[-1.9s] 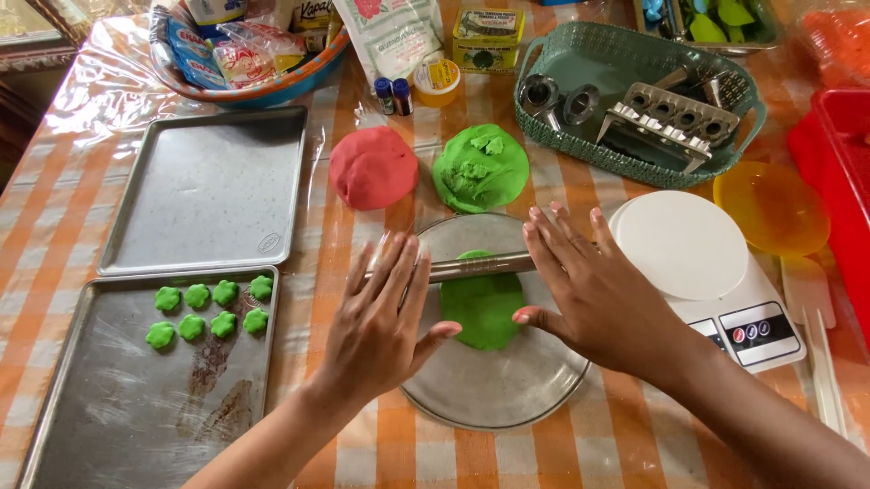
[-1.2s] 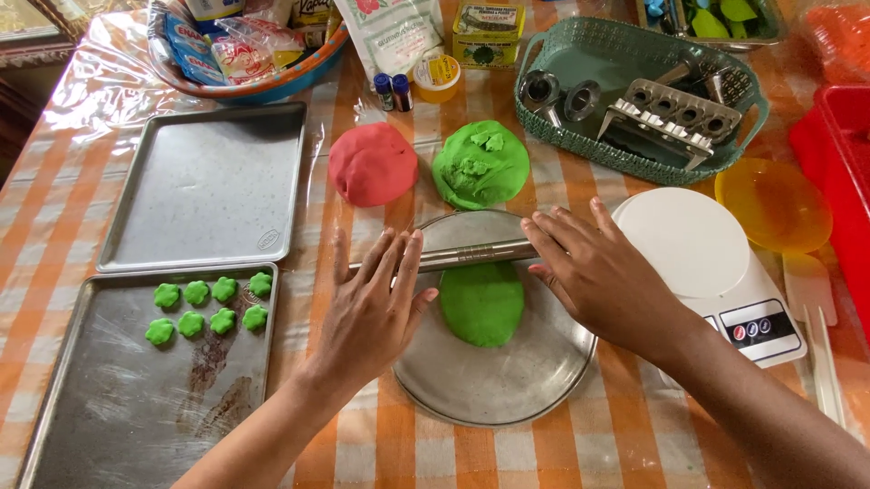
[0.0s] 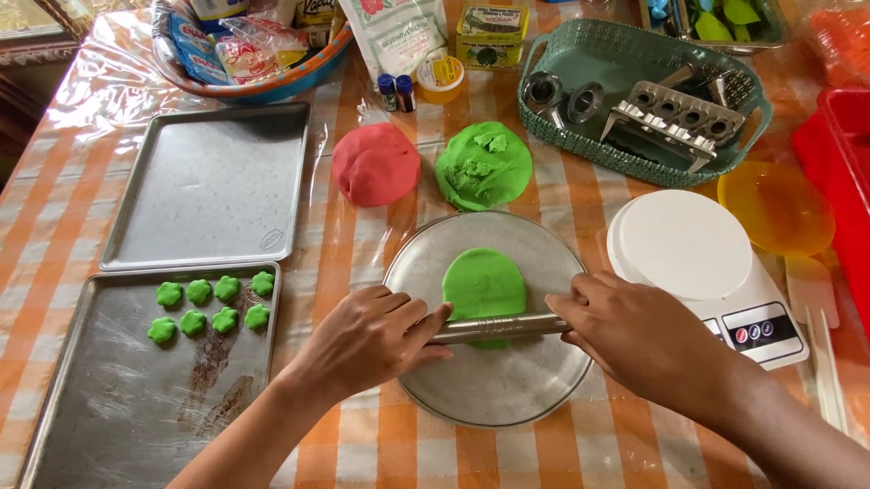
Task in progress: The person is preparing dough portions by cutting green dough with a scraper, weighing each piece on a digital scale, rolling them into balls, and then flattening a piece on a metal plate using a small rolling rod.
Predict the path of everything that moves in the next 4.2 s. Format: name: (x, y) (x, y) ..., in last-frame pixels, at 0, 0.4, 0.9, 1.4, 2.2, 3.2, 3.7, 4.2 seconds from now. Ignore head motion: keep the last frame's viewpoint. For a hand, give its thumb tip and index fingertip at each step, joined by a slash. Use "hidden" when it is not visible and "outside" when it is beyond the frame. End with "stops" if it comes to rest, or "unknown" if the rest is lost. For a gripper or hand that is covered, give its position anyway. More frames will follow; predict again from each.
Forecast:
steel rolling rod: (498, 327) (494, 321) (491, 308) (495, 306) (492, 298) (498, 287) (489, 280) (487, 279)
left hand: (452, 346)/(443, 310) (452, 331)/(440, 271) (440, 297)/(410, 225) (479, 359)/(450, 263) (479, 343)/(438, 250) (480, 336)/(429, 247) (472, 321)/(424, 240) (483, 339)/(432, 248)
right hand: (566, 340)/(557, 313) (550, 329)/(536, 259) (513, 305)/(529, 232) (516, 366)/(536, 263) (505, 349)/(522, 251) (520, 334)/(541, 236) (506, 337)/(524, 231) (515, 359)/(528, 251)

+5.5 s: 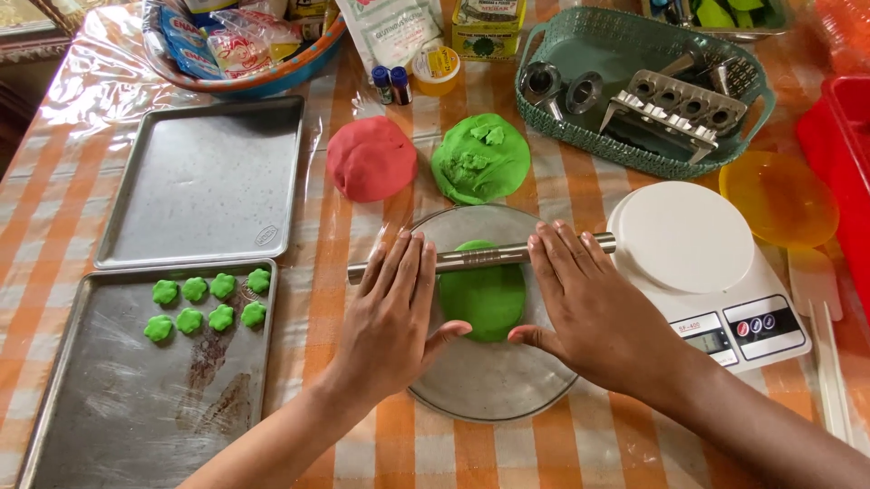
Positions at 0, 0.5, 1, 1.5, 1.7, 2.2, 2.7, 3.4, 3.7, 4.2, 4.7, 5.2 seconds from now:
steel rolling rod: (481, 258) (480, 250) (478, 247) (490, 288) (499, 323) (501, 322) (503, 318) (501, 312) (498, 305) (496, 302) (495, 299) (493, 287)
left hand: (474, 324)/(432, 245) (463, 319)/(431, 242) (431, 276)/(421, 230) (430, 308)/(432, 275) (438, 343)/(445, 315) (452, 340)/(413, 320) (440, 307)/(402, 302) (472, 333)/(420, 249) (475, 327)/(416, 240) (489, 350)/(434, 258) (492, 365)/(439, 262) (475, 320)/(424, 240)
right hand: (507, 340)/(531, 240) (513, 318)/(524, 229) (542, 263)/(516, 220) (561, 298)/(537, 270) (568, 332)/(532, 315) (600, 331)/(538, 292) (567, 313)/(531, 260) (498, 367)/(519, 258) (498, 354)/(506, 241) (513, 394)/(519, 273) (525, 407)/(538, 282) (509, 371)/(528, 261)

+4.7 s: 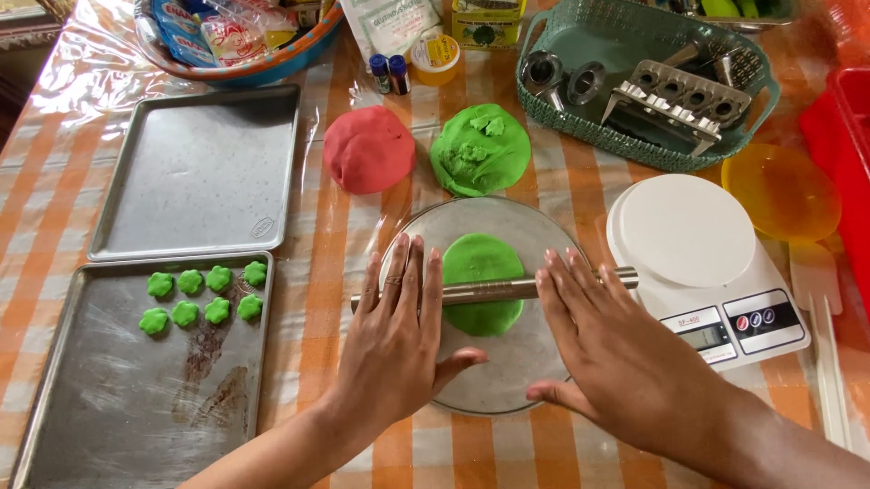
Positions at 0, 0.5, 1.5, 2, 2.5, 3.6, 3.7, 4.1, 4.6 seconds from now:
steel rolling rod: (495, 291) (493, 279) (491, 273) (485, 263) (485, 260) (481, 241) stops
left hand: (491, 357)/(439, 253) (474, 312)/(423, 231) (485, 340)/(422, 241) (480, 328)/(423, 238) (485, 339)/(426, 246) (469, 305)/(427, 226) (464, 301)/(427, 224) (463, 311)/(419, 232) (412, 269)/(421, 229)
right hand: (524, 398)/(538, 274) (508, 363)/(528, 253) (505, 350)/(531, 245) (498, 332)/(523, 233) (508, 356)/(526, 251) (503, 316)/(520, 217) (504, 312)/(521, 214) (516, 306)/(524, 219) (534, 262)/(514, 216)

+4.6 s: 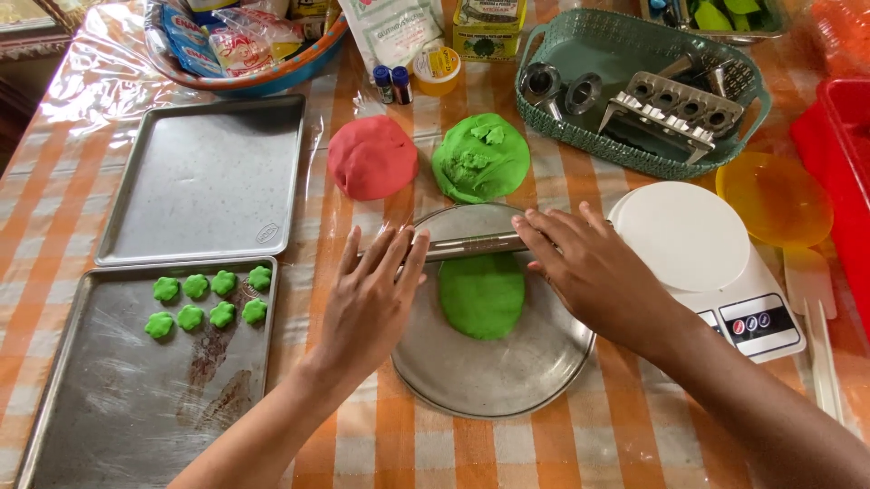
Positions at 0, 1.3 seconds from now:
steel rolling rod: (481, 244) (499, 318)
left hand: (415, 274)/(423, 235) (449, 343)/(425, 302)
right hand: (534, 267)/(514, 221) (581, 323)/(537, 273)

